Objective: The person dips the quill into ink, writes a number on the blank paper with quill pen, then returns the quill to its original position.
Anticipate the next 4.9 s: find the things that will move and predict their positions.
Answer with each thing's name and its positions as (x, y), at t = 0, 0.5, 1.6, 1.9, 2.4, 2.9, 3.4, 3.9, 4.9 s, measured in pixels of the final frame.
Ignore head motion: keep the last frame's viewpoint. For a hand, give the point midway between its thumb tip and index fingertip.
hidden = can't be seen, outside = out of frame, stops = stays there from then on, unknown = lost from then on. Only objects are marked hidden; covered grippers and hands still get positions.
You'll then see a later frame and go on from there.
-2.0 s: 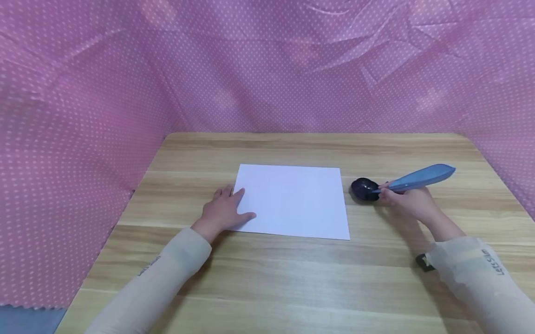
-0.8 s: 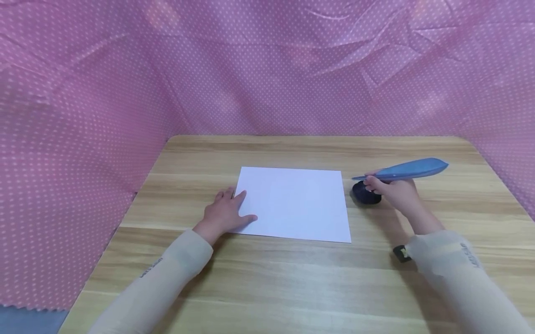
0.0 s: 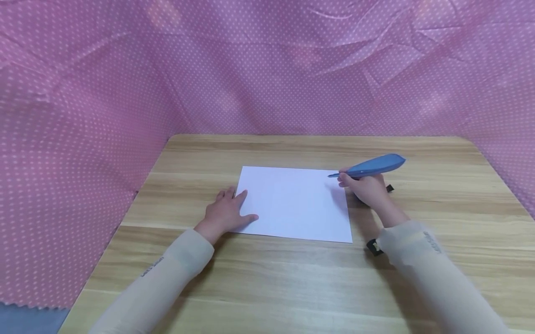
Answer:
blue feather quill pen: (369, 167) (357, 169) (348, 170) (344, 172) (341, 175) (338, 180) (339, 183) (343, 188) (361, 187)
right hand: (336, 173) (327, 176) (321, 181) (318, 183) (313, 187) (310, 195) (311, 201) (317, 206) (332, 207)

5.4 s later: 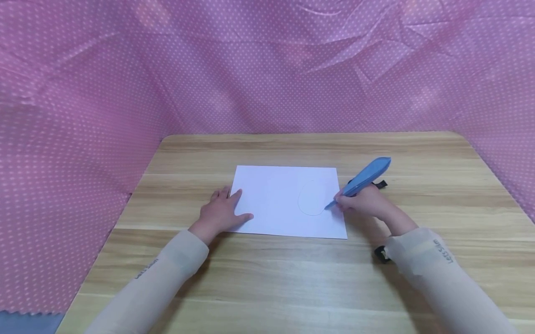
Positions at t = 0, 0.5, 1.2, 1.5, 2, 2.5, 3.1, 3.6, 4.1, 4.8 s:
blue feather quill pen: (361, 180) (363, 179) (355, 175) (351, 174) (342, 175) (335, 178) (332, 179) (335, 177) (349, 168) (378, 162)
right hand: (332, 199) (333, 194) (325, 190) (322, 189) (314, 190) (308, 193) (305, 197) (306, 193) (314, 177) (338, 162)

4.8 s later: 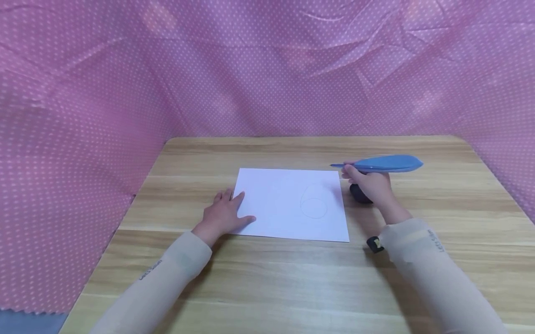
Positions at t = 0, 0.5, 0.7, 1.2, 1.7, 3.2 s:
blue feather quill pen: (380, 164) (402, 166) (412, 166) (421, 170) (423, 174) (401, 215)
right hand: (340, 164) (362, 162) (370, 163) (379, 166) (382, 172) (385, 199)

